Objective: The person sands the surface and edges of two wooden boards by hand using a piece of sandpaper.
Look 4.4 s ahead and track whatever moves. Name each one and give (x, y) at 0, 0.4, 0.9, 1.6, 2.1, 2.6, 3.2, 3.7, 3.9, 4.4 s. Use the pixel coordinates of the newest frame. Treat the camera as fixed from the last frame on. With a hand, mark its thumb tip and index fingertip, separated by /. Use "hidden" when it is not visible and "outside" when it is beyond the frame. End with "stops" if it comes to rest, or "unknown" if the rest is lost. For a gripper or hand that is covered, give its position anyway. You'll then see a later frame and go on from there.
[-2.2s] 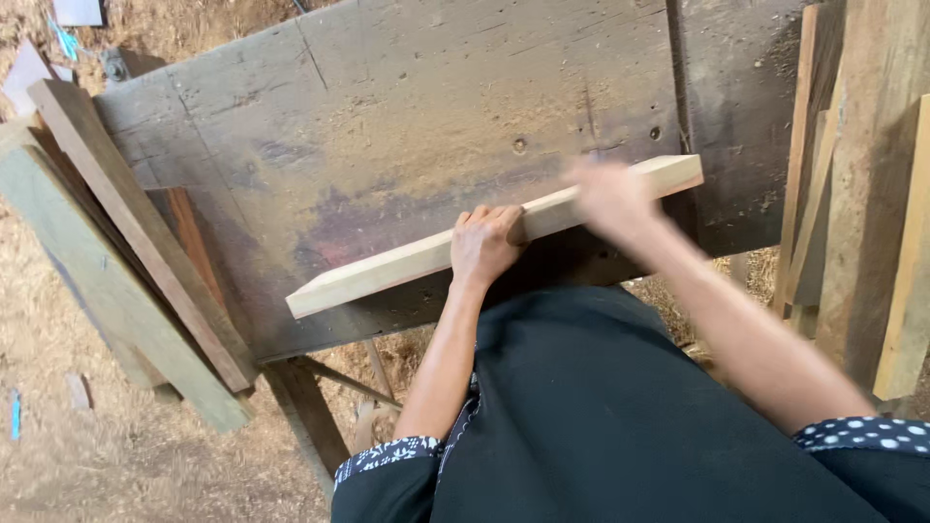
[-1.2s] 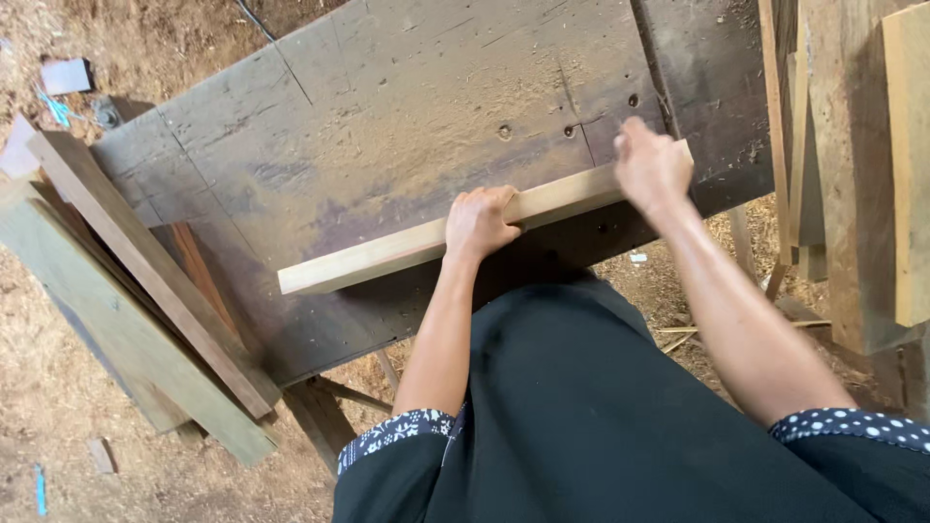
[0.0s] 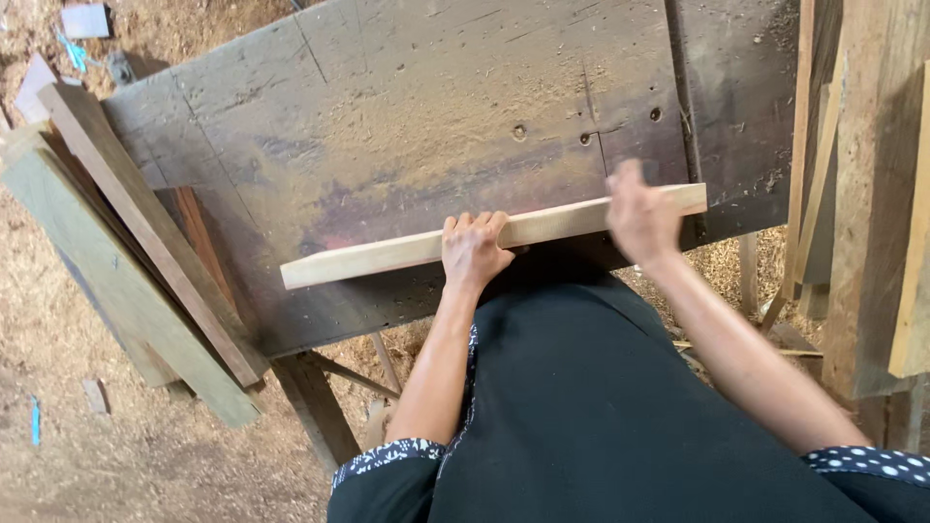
pale wooden board: (494, 235) (488, 240) (478, 240) (471, 234) (455, 242) (426, 251) (439, 251) (449, 254) (486, 247) (493, 240)
dark sandpaper piece: (628, 173) (592, 191) (548, 209) (441, 230) (441, 228) (372, 236) (291, 272) (354, 244) (413, 236) (416, 232)
left hand: (516, 245)/(500, 227) (492, 258)/(487, 224) (393, 270)/(386, 242) (369, 264)/(365, 242) (354, 285)/(323, 244) (313, 283)/(295, 255) (323, 282)/(306, 266) (301, 298)/(293, 268) (331, 294)/(329, 263) (383, 279)/(363, 258)
right hand: (611, 182)/(602, 213) (577, 203)/(582, 211) (532, 213)/(537, 223) (430, 242)/(433, 239) (425, 242)/(426, 240) (351, 241)/(365, 241) (284, 285)/(296, 280) (341, 257)/(353, 259) (393, 248)/(403, 250) (408, 250)/(411, 256)

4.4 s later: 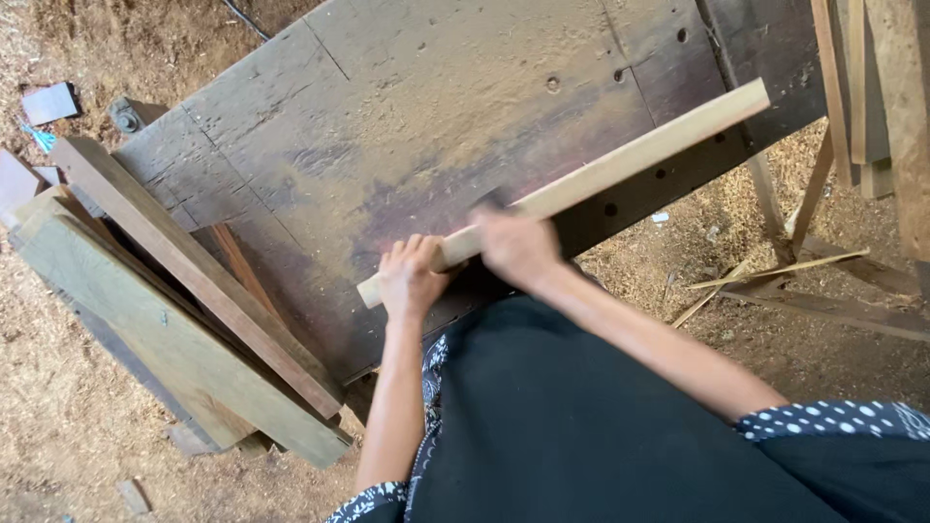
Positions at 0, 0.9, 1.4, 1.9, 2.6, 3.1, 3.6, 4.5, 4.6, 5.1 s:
pale wooden board: (567, 192) (562, 170) (562, 174) (554, 170) (551, 170) (558, 167) (537, 162) (540, 168) (537, 166) (528, 174)
dark sandpaper piece: (491, 203) (584, 125) (569, 138) (566, 132) (674, 76) (677, 59) (651, 87) (506, 94) stops
left hand: (462, 263)/(439, 246) (492, 227)/(467, 207) (511, 223)/(490, 201) (539, 173)/(535, 159) (571, 175)/(546, 152) (586, 177)/(555, 139) (582, 183)/(545, 107) (513, 240)/(465, 177) (508, 241)/(456, 175) (491, 247)/(456, 171)
right hand: (488, 222)/(489, 230) (590, 116)/(588, 120) (546, 146)/(557, 151) (565, 141)/(567, 142) (668, 76)/(673, 79) (669, 60)/(677, 58) (645, 92)/(649, 87) (534, 111)/(517, 90) (539, 128)/(525, 94) (586, 199)/(525, 133)

